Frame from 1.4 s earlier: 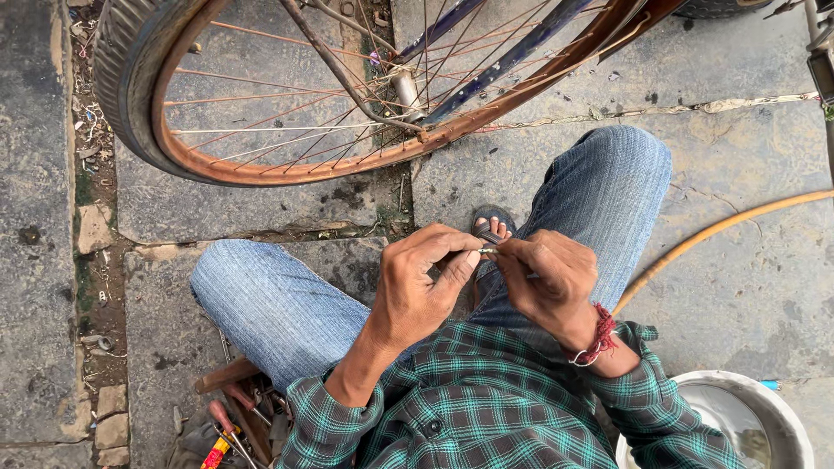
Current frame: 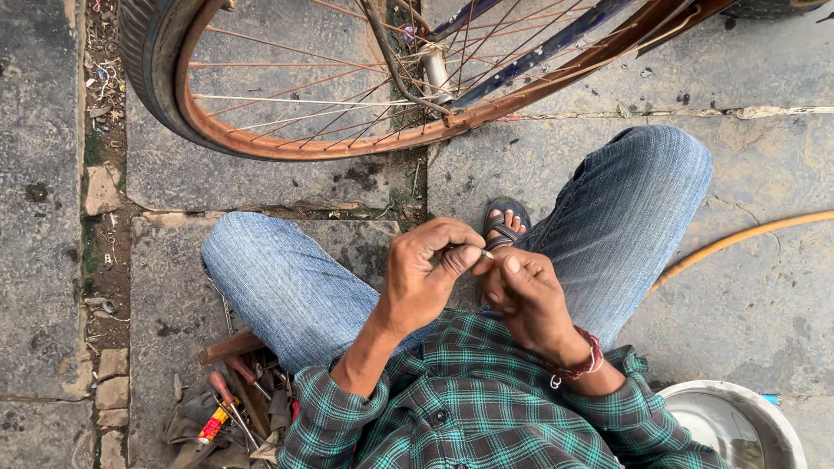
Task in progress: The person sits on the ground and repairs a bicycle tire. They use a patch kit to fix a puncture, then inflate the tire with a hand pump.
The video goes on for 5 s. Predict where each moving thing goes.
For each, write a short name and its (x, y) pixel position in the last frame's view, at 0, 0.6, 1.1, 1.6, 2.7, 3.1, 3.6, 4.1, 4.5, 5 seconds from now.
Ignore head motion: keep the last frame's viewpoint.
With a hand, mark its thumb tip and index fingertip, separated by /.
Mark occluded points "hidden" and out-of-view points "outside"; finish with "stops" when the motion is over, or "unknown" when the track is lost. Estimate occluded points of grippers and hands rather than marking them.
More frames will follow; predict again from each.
small metal valve pin: (487, 254) (480, 261) (477, 271) (465, 278) hidden hidden (315, 338) (286, 361) hidden hidden
left hand: (479, 248)/(478, 243) (476, 266)/(478, 254) (469, 258)/(470, 260) (461, 261)/(465, 272) (213, 395)/(207, 393) (223, 354)/(213, 364) (309, 349)/(301, 341) (271, 335)/(282, 330) (308, 333)/(313, 326) (356, 321)/(358, 323)
right hand: (514, 260)/(482, 274) (478, 276)/(471, 276) (471, 282)/(480, 301) (468, 289)/(470, 306) (322, 362)/(322, 335) (345, 318)/(350, 309) (338, 325)/(334, 331) (350, 322)/(351, 319) (346, 317)/(341, 305) (287, 400)/(284, 387)

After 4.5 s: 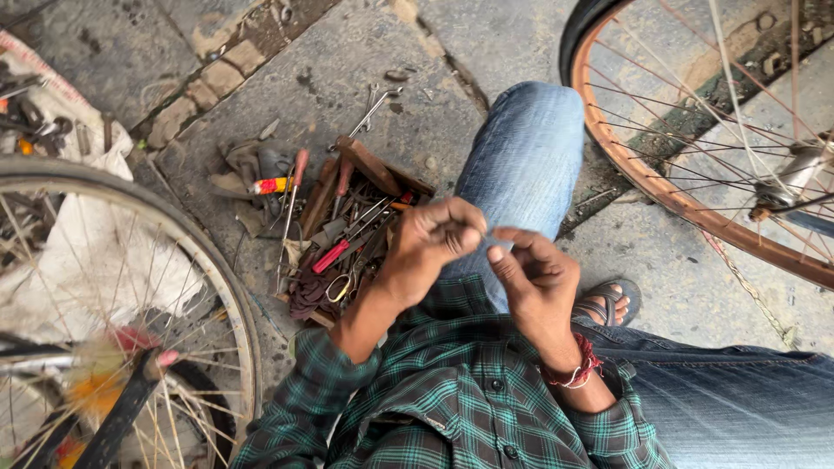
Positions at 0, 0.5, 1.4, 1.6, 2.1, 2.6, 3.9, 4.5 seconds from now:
small metal valve pin: hidden hidden hidden hidden hidden hidden (384, 144) (397, 156)
large scissors with brass handles: (345, 279) (345, 279) (348, 248) (349, 241) (395, 164) (386, 193) (412, 178) (418, 189)
left hand: (479, 235)/(482, 233) (488, 258)/(486, 261) (314, 226)/(317, 216) (297, 227)/(302, 222) (304, 216)/(304, 216) (388, 210)/(399, 205) (387, 151)/(378, 132) (400, 158)/(395, 152)
right hand: (495, 250)/(498, 237) (415, 262)/(422, 251) (391, 227)/(397, 221) (352, 230)/(352, 220) (385, 154)/(386, 168) (379, 201)/(373, 185) (424, 243)/(421, 221) (422, 250)/(424, 220)

